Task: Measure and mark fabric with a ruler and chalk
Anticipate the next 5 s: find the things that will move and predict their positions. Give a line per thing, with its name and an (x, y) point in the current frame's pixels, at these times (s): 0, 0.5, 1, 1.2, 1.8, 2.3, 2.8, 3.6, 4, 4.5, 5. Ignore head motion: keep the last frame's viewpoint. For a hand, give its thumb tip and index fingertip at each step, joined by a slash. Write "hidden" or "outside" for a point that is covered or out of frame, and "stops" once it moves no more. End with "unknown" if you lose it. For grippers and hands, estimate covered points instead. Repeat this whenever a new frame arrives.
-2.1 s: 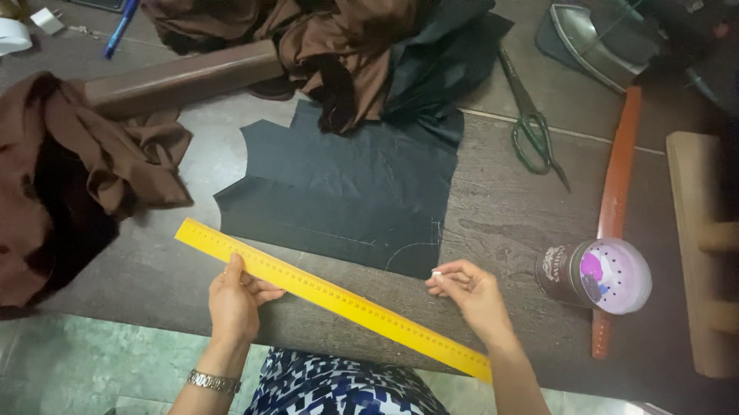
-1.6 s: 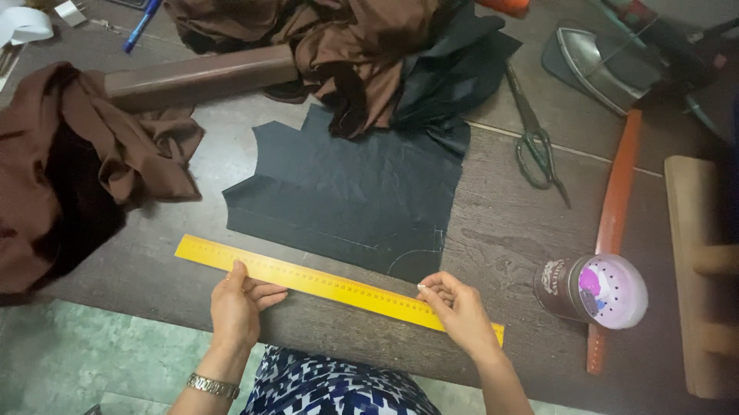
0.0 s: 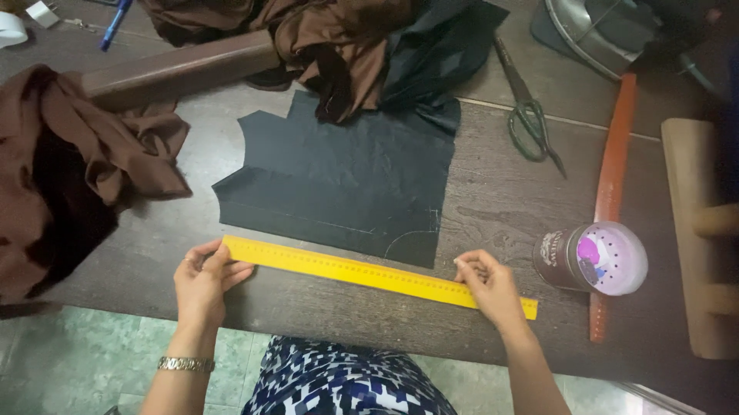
yellow ruler: (379, 277) (381, 269) (385, 270) (388, 269) (394, 268) (394, 269) (398, 269) stops
small white chalk piece: (456, 262) (504, 264) (532, 290) (541, 291) (558, 296) stops
left hand: (222, 246)/(222, 246) (231, 239)/(231, 238) (239, 241)/(234, 243) (238, 238)/(233, 240) (241, 240)/(237, 239) (242, 239)/(238, 239) (244, 239)/(241, 240) (242, 242)/(235, 253) (244, 241)/(241, 248) stops
right hand: (460, 267)/(456, 263) (507, 267)/(507, 266) (534, 293)/(538, 292) (542, 287)/(548, 285) (557, 299)/(565, 295) (561, 301)/(559, 300) (562, 302)/(593, 301) (559, 296)/(558, 296) (560, 298)/(558, 297) (561, 297)/(573, 294) (562, 298)/(598, 304)

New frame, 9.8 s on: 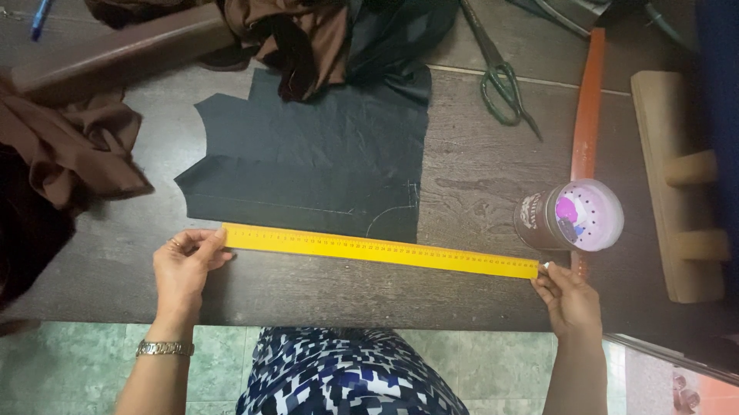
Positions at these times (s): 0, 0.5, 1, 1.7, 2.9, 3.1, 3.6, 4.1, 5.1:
yellow ruler: (381, 251) (381, 251) (380, 251) (379, 251) (378, 251) (379, 251) (379, 251) (367, 262) (71, 214)
small white chalk piece: (546, 265) (546, 266) (546, 266) (547, 264) (546, 262) (546, 263) (548, 264) (547, 266) (300, 248)
left hand: (224, 233)/(219, 237) (225, 231)/(220, 237) (224, 232)/(220, 237) (225, 231)/(220, 236) (226, 228)/(222, 233) (226, 229)/(223, 234) (227, 230)/(223, 235) (222, 232)/(219, 241) (88, 193)/(101, 198)
right hand: (550, 266)/(572, 260) (550, 267)/(573, 258) (550, 267)/(573, 260) (549, 266)/(573, 257) (549, 265)/(573, 254) (549, 264)/(573, 258) (550, 265)/(572, 257) (551, 270)/(564, 258) (298, 245)/(300, 247)

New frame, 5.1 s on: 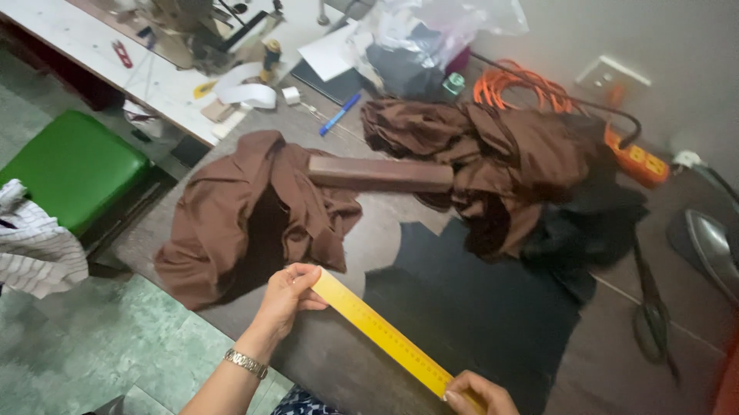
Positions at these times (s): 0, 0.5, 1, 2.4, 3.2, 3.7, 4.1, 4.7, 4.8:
yellow ruler: (421, 369) (481, 347) (556, 318) (377, 272) stops
small white chalk piece: (446, 397) outside outside (524, 350) (327, 256) (325, 247) (303, 240) (344, 212) (375, 190)
long brown wooden block: (381, 174) (378, 174) (394, 156) (388, 158) stops
brown garment with dark trim: (256, 219) (256, 219) (256, 219) (256, 219) (268, 239) (254, 232) (274, 239) (267, 241) (272, 230)
left hand: (320, 271)/(319, 274) (345, 187)/(349, 161) (357, 153)/(372, 133) (262, 208)/(247, 190) (205, 191)/(179, 172) (283, 284)/(293, 272) (210, 191)/(189, 181) (208, 167)/(206, 174) (181, 149)/(180, 165)

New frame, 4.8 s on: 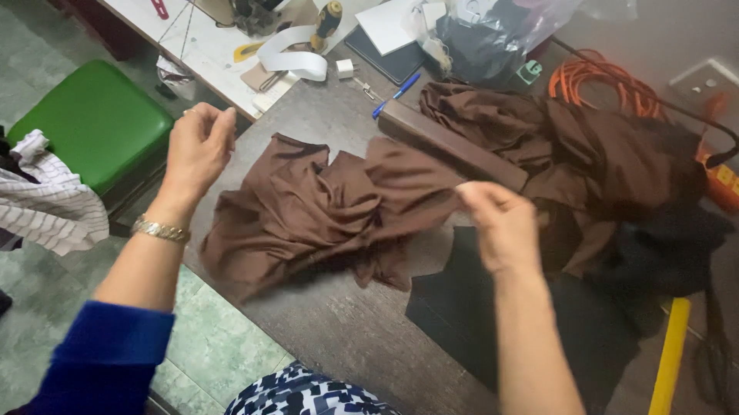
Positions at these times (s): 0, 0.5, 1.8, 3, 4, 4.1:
yellow ruler: (666, 390) (666, 390) (666, 390) outside (546, 311) (530, 295)
small white chalk piece: (460, 188) (573, 98) (442, 225) hidden hidden hidden
brown garment with dark trim: (329, 217) (357, 199) (312, 215) (303, 206) (317, 213) (317, 210)
left hand: (241, 117)/(238, 136) (271, 182)/(291, 160) (319, 195)/(305, 202) (260, 192)/(262, 205) (262, 190)/(278, 215) (263, 186)/(274, 215)
right hand: (458, 192)/(461, 186) (575, 102)/(576, 98) (441, 226)/(443, 226) (654, 393)/(650, 396) unknown

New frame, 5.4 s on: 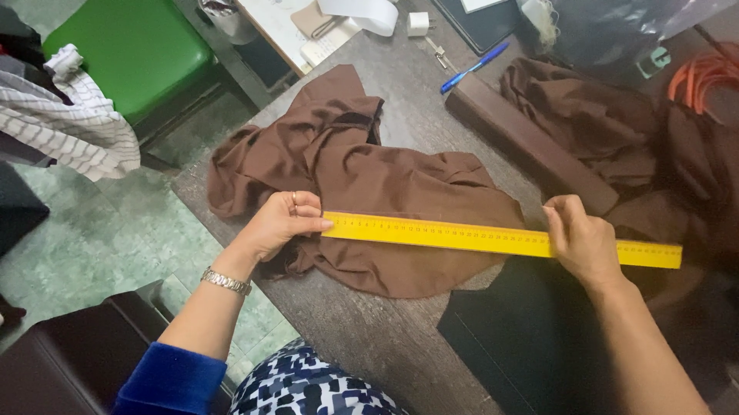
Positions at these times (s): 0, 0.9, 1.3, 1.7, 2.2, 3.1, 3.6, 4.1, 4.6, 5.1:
yellow ruler: (502, 240) (492, 232) (497, 227) (495, 228) (499, 230) outside (590, 407) (497, 368) stops
small white chalk piece: hidden hidden hidden hidden hidden (619, 393) outside outside outside outside
brown garment with dark trim: (352, 196) (351, 191) (351, 191) (349, 190) (346, 188) (465, 247) stops
left hand: (331, 226)/(320, 217) (325, 222)/(316, 217) (321, 222)/(313, 216) (320, 223)/(313, 216) (316, 222)/(310, 216) (596, 386)/(599, 357) (488, 310)/(493, 294) (453, 333)/(442, 313) (456, 338)/(444, 318) (459, 340)/(444, 319)
right hand: (543, 220)/(548, 209) (534, 211)/(538, 208) (534, 205)/(539, 200) (524, 202)/(532, 202) (525, 202)/(532, 203) (629, 405)/(616, 399) outside outside outside outside

